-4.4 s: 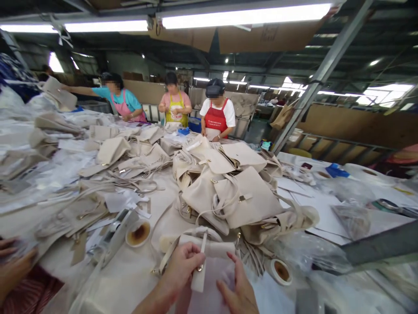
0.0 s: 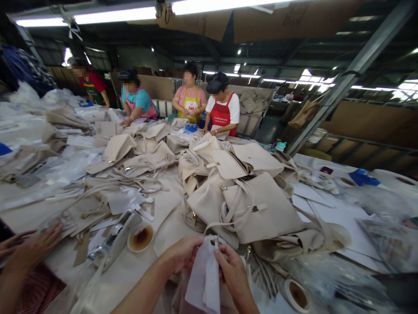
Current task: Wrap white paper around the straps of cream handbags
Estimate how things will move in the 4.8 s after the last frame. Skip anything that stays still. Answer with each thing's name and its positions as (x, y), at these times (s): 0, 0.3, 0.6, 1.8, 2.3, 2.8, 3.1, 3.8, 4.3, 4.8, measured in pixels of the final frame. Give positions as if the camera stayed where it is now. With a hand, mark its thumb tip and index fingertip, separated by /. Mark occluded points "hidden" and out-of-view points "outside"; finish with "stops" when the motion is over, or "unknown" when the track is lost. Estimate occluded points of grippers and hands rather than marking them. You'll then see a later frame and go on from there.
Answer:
cream handbag: (212, 292) (211, 293) (212, 297) (216, 297) (215, 295) (213, 293) (212, 294) (209, 296) (212, 293) (213, 308)
white wrapping paper: (204, 277) (207, 282) (210, 282) (221, 274) (229, 273) (218, 277) (216, 276) (207, 283) (214, 267) (212, 284)
left hand: (209, 245)/(207, 253) (214, 261)/(210, 263) (220, 258)/(215, 258) (222, 244)/(218, 243) (221, 250)/(217, 247) (222, 254)/(216, 253) (219, 252)/(215, 254) (215, 251)/(214, 261) (213, 255)/(215, 260) (222, 254)/(220, 264)

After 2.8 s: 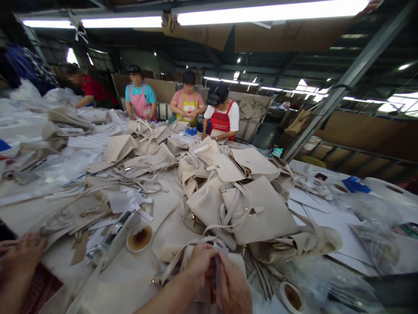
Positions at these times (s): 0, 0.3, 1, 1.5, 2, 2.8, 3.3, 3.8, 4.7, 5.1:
cream handbag: (212, 290) (211, 291) (209, 293) (211, 290) (212, 304) (220, 294) (222, 297) (216, 290) (211, 293) (211, 293)
white wrapping paper: (217, 275) (215, 274) (207, 281) (213, 265) (211, 281) (209, 274) (212, 276) (211, 272) (208, 287) (208, 280)
left hand: (221, 253)/(216, 252) (218, 251)/(214, 253) (214, 249)/(214, 260) (212, 254)/(215, 258) (221, 253)/(219, 263) (216, 252)/(216, 254) (217, 252)/(217, 253) (217, 254)/(215, 266) (216, 255)/(212, 261) (214, 261)/(206, 263)
right hand: (219, 269)/(215, 256) (217, 251)/(217, 244) (214, 246)/(217, 241) (215, 244)/(217, 241) (215, 244)/(219, 236) outside unknown

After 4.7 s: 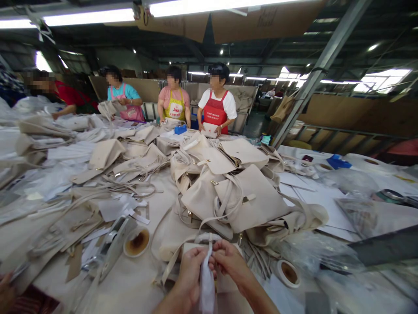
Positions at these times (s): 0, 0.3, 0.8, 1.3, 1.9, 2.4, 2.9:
white wrapping paper: (207, 281) (206, 274) (208, 272) (208, 266) (204, 274) (204, 278) (208, 276)
left hand: (211, 249)/(209, 255) (211, 255)/(203, 258) (211, 259)/(203, 258) unknown
right hand: (212, 256)/(214, 253) (210, 248)/(215, 242) (210, 243)/(216, 233) (210, 242)/(211, 230) (207, 253)/(209, 232) (208, 251)/(209, 232) (216, 245)/(213, 233)

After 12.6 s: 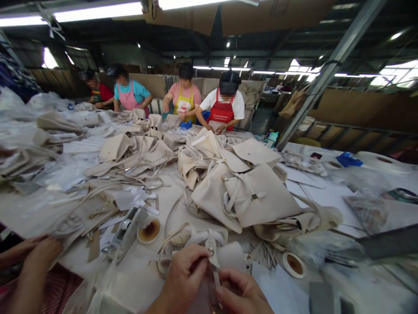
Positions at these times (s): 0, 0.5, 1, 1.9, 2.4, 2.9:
left hand: (205, 261)/(213, 262) (214, 261)/(205, 255) (214, 275)/(214, 270) (215, 263)/(215, 267) (213, 256)/(207, 253) (212, 255)/(203, 256)

